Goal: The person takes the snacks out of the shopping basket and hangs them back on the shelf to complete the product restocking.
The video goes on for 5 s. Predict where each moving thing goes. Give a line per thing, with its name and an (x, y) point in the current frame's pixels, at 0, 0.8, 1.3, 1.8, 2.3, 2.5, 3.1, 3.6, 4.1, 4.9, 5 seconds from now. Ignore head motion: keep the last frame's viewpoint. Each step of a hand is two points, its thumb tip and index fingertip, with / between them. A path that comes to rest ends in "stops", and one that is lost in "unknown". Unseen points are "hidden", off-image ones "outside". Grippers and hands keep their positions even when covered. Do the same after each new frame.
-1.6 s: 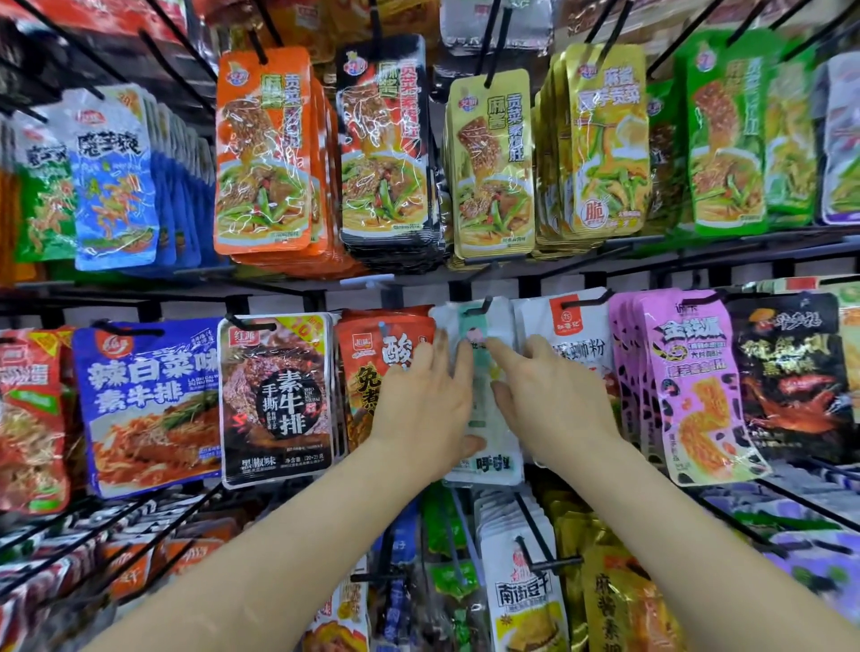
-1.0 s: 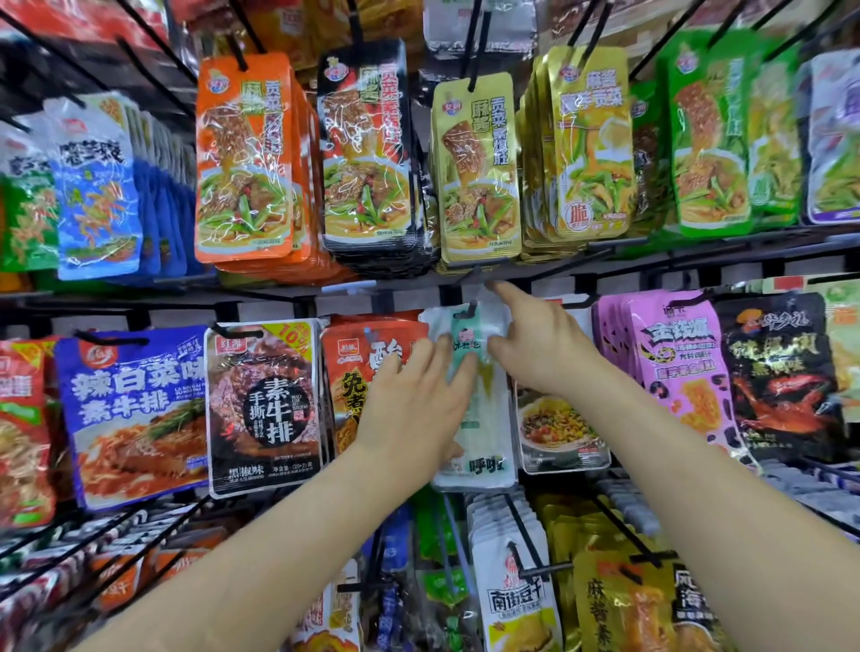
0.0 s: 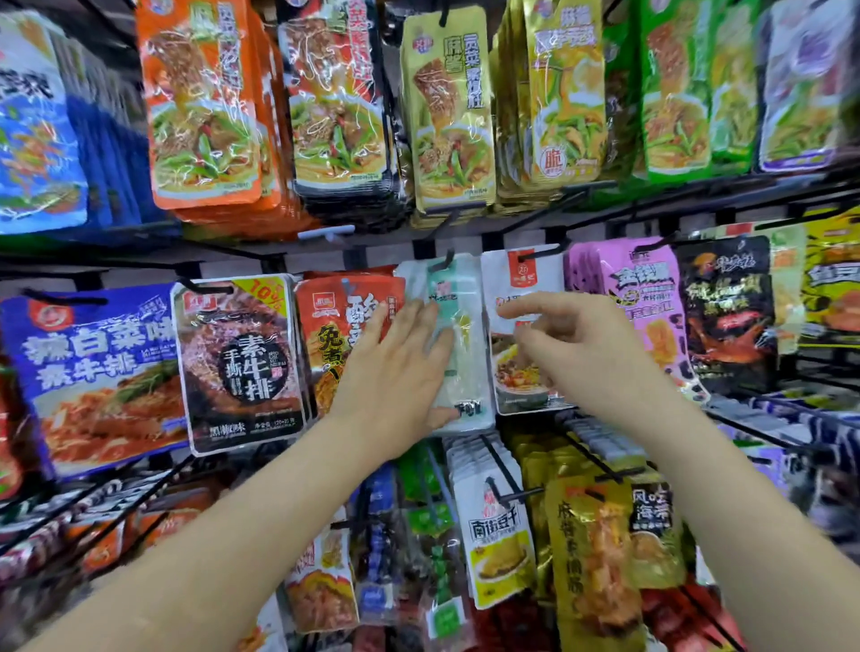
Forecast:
left hand: (465, 400)/(450, 313) outside unknown

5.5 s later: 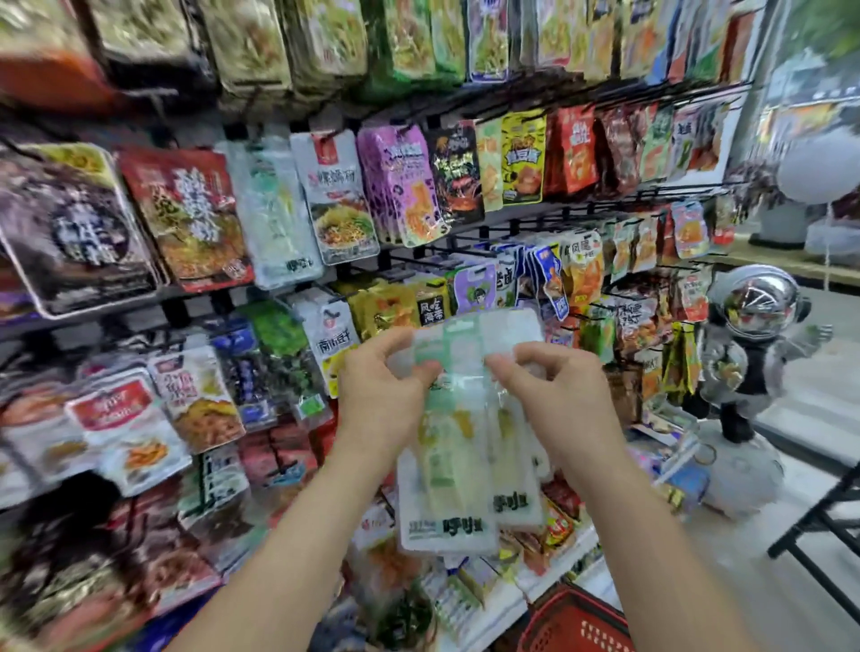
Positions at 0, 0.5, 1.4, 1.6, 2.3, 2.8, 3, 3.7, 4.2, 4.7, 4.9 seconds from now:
white and green snack packet: (450, 437) (307, 396) (282, 228) (269, 229) (277, 218) (262, 137) (262, 137) hidden hidden hidden hidden
white and green snack packet: hidden hidden (365, 259) (372, 249) (352, 250) (348, 238) (343, 245) (275, 224) (268, 230) (278, 218) (280, 217)
left hand: (438, 357)/(437, 334) (279, 282)/(285, 277) (262, 135)/(257, 115) (256, 151)/(248, 123) (279, 225)/(282, 165) (321, 155)/(298, 160) (309, 167)/(296, 171) (248, 126)/(253, 108) (249, 170)/(243, 125) (276, 237)/(256, 204) (287, 237)/(272, 164)
right hand: (491, 354)/(504, 383) (342, 287)/(359, 291) (343, 186)/(332, 179) (351, 182)/(341, 179) (356, 173)/(364, 166) (334, 170)/(369, 152) (333, 173)/(342, 157) (346, 172)/(335, 167) (367, 192)/(356, 167) (362, 181)/(354, 156) (354, 180)/(348, 156)

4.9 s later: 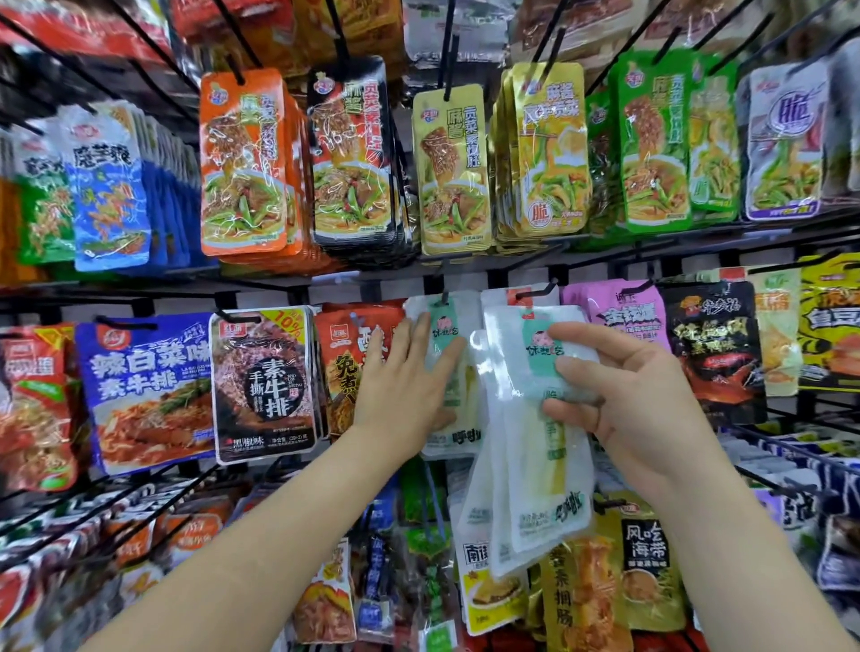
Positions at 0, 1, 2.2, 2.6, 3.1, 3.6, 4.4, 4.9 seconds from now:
white and green snack packet: (540, 428) (511, 426) (466, 379) (464, 395) (457, 390) (446, 383) (450, 381) (440, 375)
white and green snack packet: hidden hidden (368, 473) (365, 482) (360, 467) (352, 459) (352, 489) (367, 456)
left hand: (458, 403)/(457, 323) (499, 323)/(474, 320) (362, 379)/(395, 347) (385, 326)/(428, 293) (413, 345)/(425, 313) (406, 367)/(420, 332) (418, 389)/(455, 361) (388, 340)/(436, 334)
right hand: (548, 365)/(544, 335) (515, 369)/(558, 324) (475, 292)/(470, 271) (456, 308)/(444, 291) (450, 346)/(443, 286) (427, 345)/(450, 284) (449, 333)/(470, 268) (440, 351)/(433, 381)

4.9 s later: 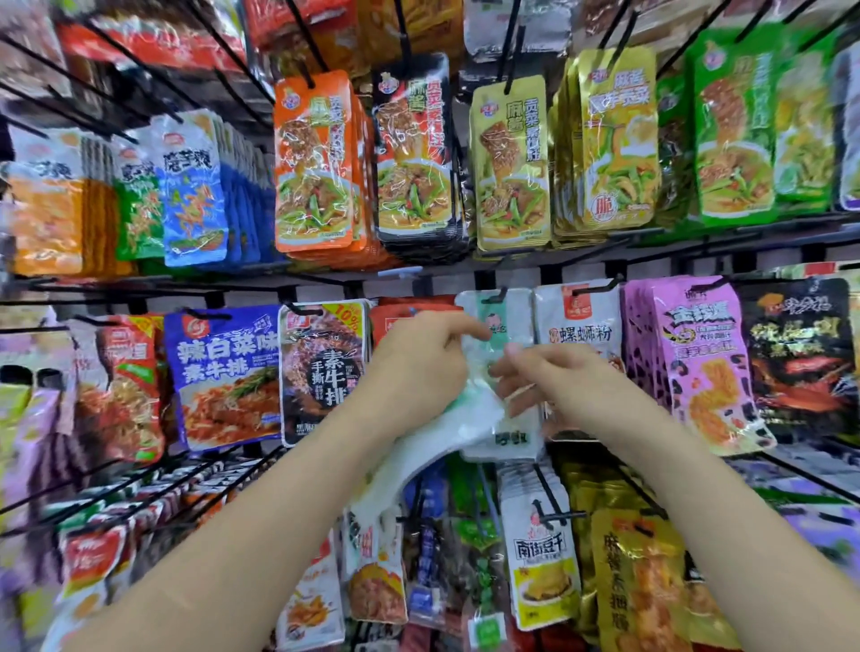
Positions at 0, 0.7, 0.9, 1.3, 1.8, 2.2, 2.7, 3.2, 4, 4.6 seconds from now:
white and green snack packet: (423, 446) (440, 437) (476, 460) (534, 399) (519, 382) (516, 388) (524, 392) (492, 382) (500, 373) (500, 373)
white and green snack packet: hidden hidden hidden (394, 508) (425, 471) (425, 486) (397, 503) (401, 497) (402, 518) (506, 459)
left hand: (445, 334)/(492, 329) (478, 275)/(457, 241) (456, 313)/(472, 279) (479, 320)/(503, 300) (512, 308)/(501, 262) (501, 336)/(499, 272) (461, 374)/(470, 317) (465, 384)/(466, 326) (488, 411)/(489, 393) (477, 349)/(475, 331)
right hand: (498, 346)/(489, 376) (512, 325)/(473, 337) (531, 327)/(517, 333) (512, 292)/(520, 308) (523, 278)/(514, 292) (500, 308)/(524, 270) (501, 311)/(502, 303) (492, 343)/(492, 302) (494, 399)/(506, 356) (517, 347)/(524, 322)

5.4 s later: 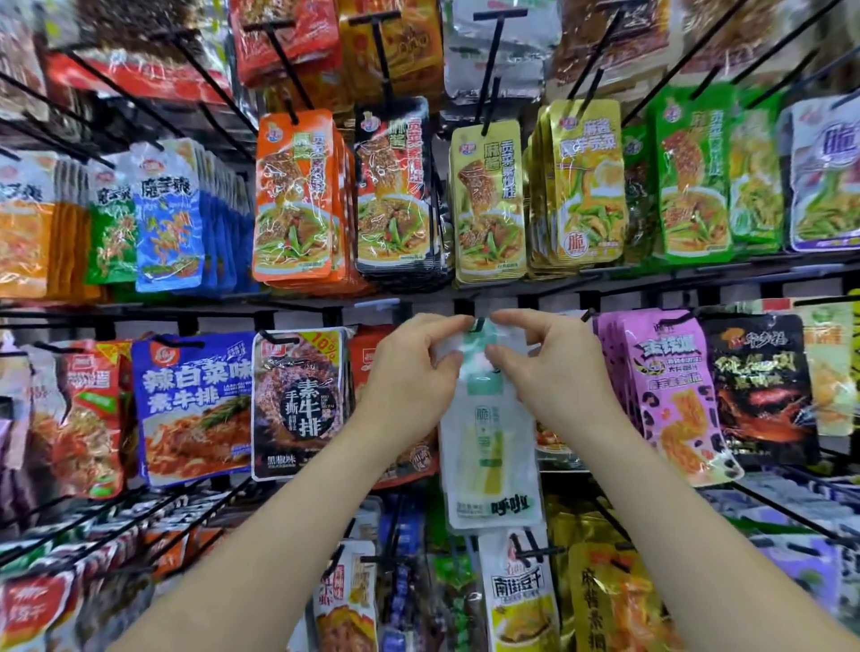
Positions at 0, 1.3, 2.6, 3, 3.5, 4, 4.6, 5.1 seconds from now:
white and green snack packet: (488, 428) (487, 408) (473, 403) stops
left hand: (457, 347)/(470, 309) (488, 461)/(484, 366) (471, 463)/(488, 441) outside unknown
right hand: (484, 339)/(487, 305) (489, 391)/(502, 326) (543, 457)/(534, 465) outside unknown

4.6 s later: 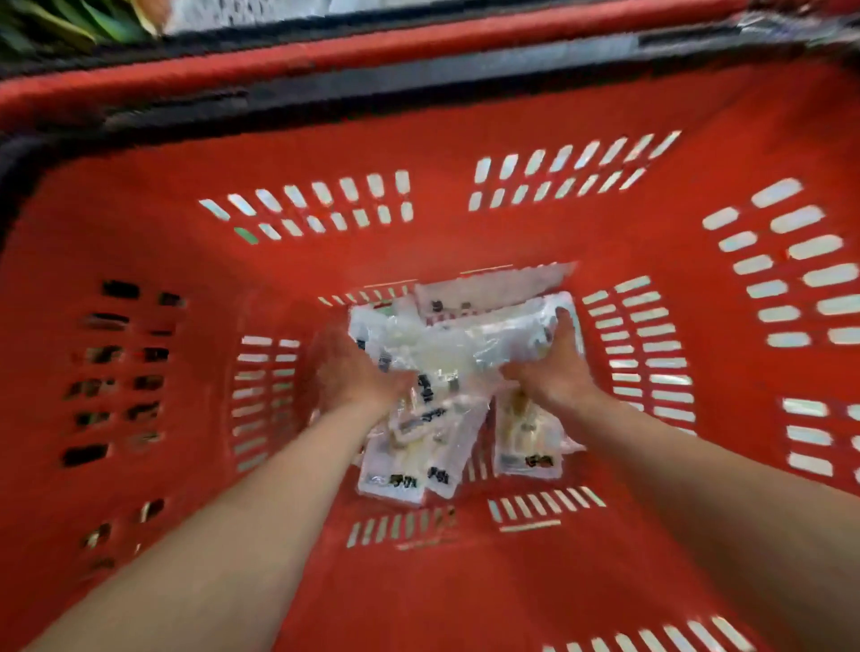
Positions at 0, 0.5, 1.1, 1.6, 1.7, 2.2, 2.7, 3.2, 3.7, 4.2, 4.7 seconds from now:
bunch of white and green snack packets: (450, 350) (462, 394) (350, 345) hidden hidden hidden hidden hidden hidden hidden hidden
left hand: (417, 369)/(333, 322) (416, 379)/(400, 388) (311, 371)/(297, 342) unknown
right hand: (496, 368)/(554, 302) (519, 372)/(514, 370) (657, 373)/(616, 355) unknown

